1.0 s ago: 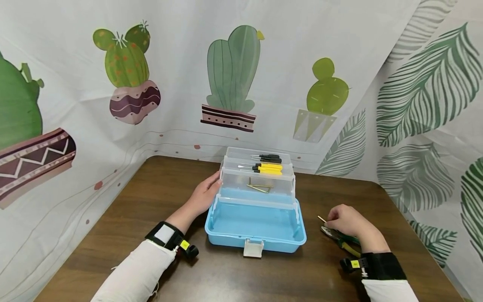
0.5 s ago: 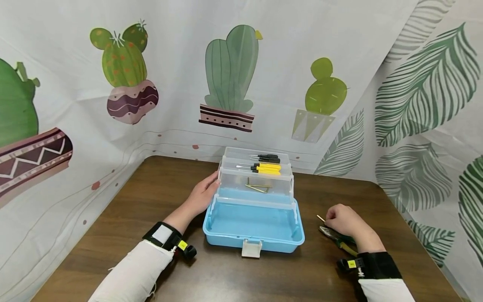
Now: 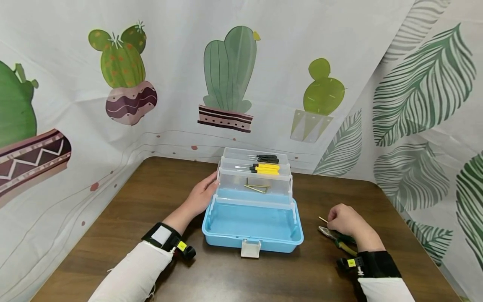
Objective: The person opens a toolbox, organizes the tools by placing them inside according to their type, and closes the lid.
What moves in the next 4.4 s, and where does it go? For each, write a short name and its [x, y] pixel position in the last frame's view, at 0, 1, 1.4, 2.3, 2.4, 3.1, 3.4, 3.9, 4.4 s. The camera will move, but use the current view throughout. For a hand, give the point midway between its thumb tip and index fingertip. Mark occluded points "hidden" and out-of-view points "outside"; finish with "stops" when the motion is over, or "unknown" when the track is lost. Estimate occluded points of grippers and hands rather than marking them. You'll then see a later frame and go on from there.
long brass screw: [323, 219] [327, 215] [328, 212] [330, 198] [331, 196] [330, 192] [330, 189] [327, 189] [320, 192]
right hand: [326, 224] [327, 222] [326, 219] [327, 203] [328, 200] [325, 197] [325, 196] [323, 195] [318, 199]

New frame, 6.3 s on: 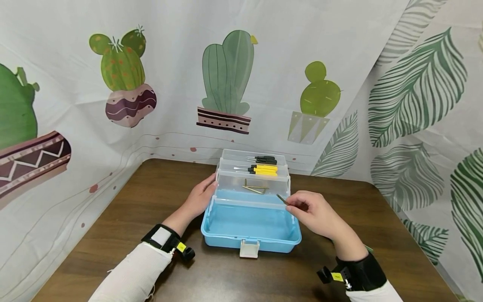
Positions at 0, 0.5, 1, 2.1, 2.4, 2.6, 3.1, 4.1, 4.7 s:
long brass screw: [282, 200] [265, 193] [251, 191] [246, 193] [246, 193] [247, 191] [248, 191] stops
right hand: [282, 207] [265, 197] [252, 195] [249, 195] [248, 195] [248, 194] [251, 194] [259, 195] [301, 198]

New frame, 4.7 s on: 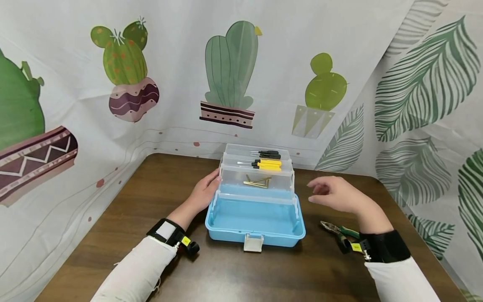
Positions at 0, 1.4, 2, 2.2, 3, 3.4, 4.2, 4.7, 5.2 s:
pliers with green and yellow handles: [340, 232] [341, 233] [342, 232] [342, 232] [342, 230] [342, 230] [343, 228] [342, 226] [338, 222]
right hand: [305, 193] [337, 234] [338, 235] [337, 233] [340, 235] [341, 234] [341, 230] [339, 229] [333, 224]

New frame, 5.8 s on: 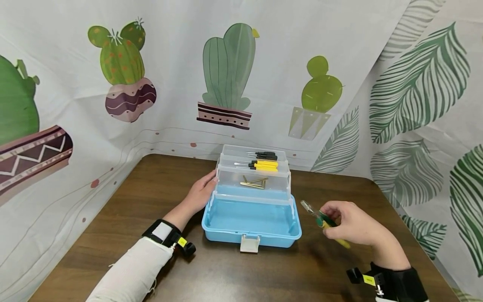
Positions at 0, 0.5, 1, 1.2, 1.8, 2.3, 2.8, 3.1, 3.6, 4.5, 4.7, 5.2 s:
pliers with green and yellow handles: [324, 221] [305, 225] [290, 226] [285, 221] [265, 218] [256, 219] [256, 223] [257, 226] [258, 228] [255, 224] stops
right hand: [318, 224] [303, 230] [290, 231] [284, 225] [264, 221] [252, 222] [252, 226] [257, 226] [257, 224] [251, 224] stops

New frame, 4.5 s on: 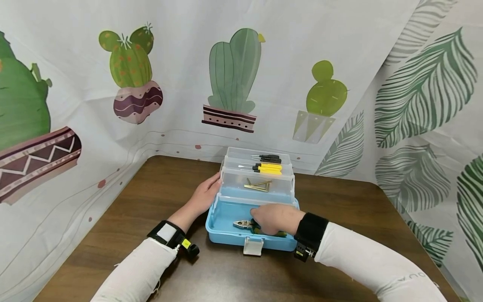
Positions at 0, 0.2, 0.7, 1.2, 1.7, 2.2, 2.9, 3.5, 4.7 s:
right hand: [255, 226] [254, 226] [253, 226] [254, 227] [256, 228] [251, 225] [260, 180] [293, 154] [286, 176]

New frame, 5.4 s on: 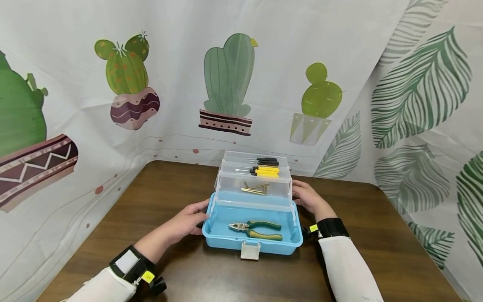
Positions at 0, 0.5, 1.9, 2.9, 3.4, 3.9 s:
blue toolbox with clear lid and trays: [254, 206] [253, 206] [254, 204] [253, 199] stops
left hand: [209, 206] [208, 205] [210, 206] [209, 203] [207, 200] [206, 196]
right hand: [283, 183] [284, 183] [287, 175] [291, 164] [290, 164] [294, 163]

